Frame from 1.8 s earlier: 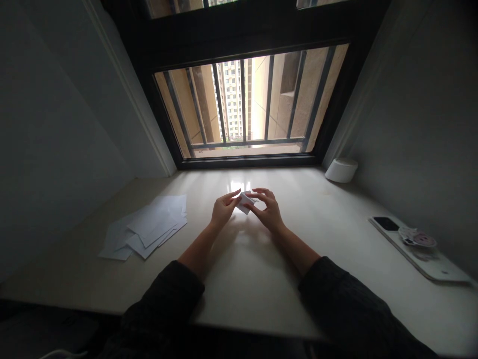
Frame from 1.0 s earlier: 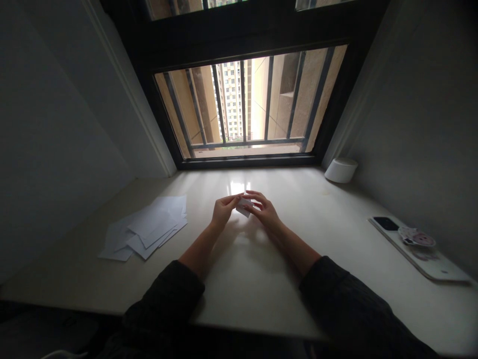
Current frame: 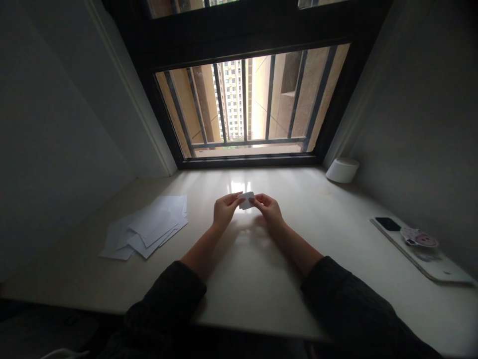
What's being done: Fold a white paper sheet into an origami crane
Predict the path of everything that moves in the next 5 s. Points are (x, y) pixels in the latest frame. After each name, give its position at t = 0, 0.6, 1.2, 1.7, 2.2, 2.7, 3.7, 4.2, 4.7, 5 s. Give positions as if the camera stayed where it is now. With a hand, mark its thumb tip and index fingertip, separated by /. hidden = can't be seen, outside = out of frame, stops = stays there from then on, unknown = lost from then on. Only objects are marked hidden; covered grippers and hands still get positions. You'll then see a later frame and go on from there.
left hand: (244, 199)/(243, 193) (245, 199)/(245, 196) (247, 201)/(246, 197) (246, 199)/(246, 198) (247, 200)/(247, 197) (247, 201)/(247, 200) (249, 203)/(249, 204) (246, 200)/(245, 201) (246, 203)/(246, 206) (245, 202)/(245, 206)

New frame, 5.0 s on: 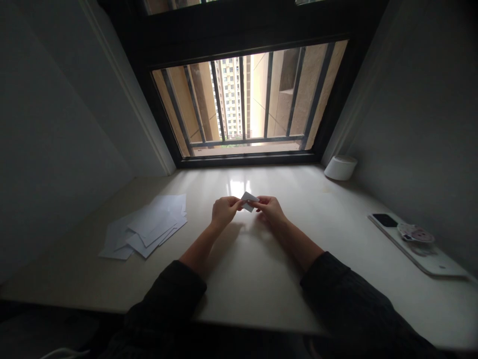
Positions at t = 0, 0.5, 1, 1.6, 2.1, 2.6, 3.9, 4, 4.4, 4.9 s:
small folded white paper: (248, 201) (246, 201) (249, 200) (248, 200) (246, 192) stops
left hand: (244, 200)/(244, 204) (241, 200)/(241, 203) (245, 201)/(245, 203) (248, 205)/(248, 209) (246, 199)/(246, 202) (246, 198)/(247, 201) (244, 197)/(242, 204) (243, 196)/(242, 204) (241, 196)/(242, 202) (236, 191)/(240, 198)

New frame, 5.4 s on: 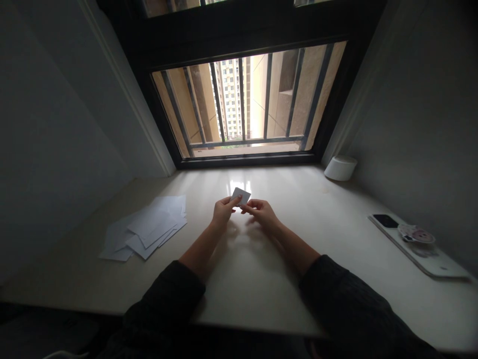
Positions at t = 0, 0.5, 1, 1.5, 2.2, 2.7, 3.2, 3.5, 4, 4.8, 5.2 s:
left hand: (241, 196)/(242, 201) (245, 201)/(245, 204) (239, 195)/(243, 201) (238, 195)/(242, 200) (238, 196)/(241, 203) (239, 196)/(242, 199) (241, 198)/(244, 201) (246, 200)/(243, 191) (243, 199)/(243, 196) (242, 198)/(239, 193) (242, 198)/(240, 192)
right hand: (241, 207)/(244, 211) (250, 199)/(249, 202) (252, 196)/(252, 192) (244, 209)/(244, 196) (244, 210)/(244, 198) (244, 211)/(244, 196) (248, 201)/(247, 200) (252, 196)/(251, 199) (250, 199)/(249, 194) stops

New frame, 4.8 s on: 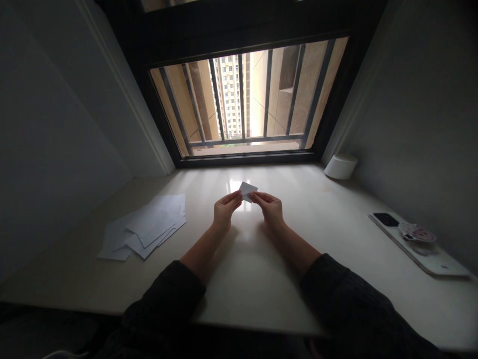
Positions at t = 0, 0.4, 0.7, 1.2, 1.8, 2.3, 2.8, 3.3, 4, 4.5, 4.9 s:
small folded white paper: (248, 191) (248, 191) (248, 191) (248, 192) (247, 193) (247, 195) (246, 195) (245, 196) (246, 198) (246, 204) (244, 200)

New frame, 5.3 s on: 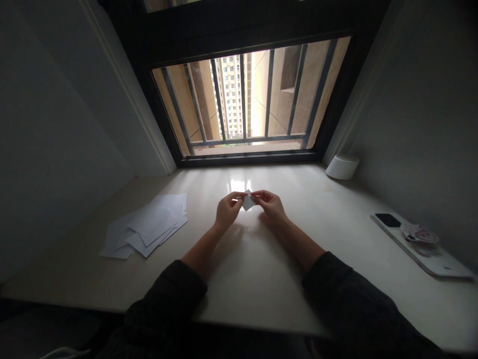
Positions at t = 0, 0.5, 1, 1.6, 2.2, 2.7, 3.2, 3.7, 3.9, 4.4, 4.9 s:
left hand: (245, 200)/(248, 196) (256, 210)/(252, 193) (248, 199)/(247, 190) (246, 197)/(246, 192) stops

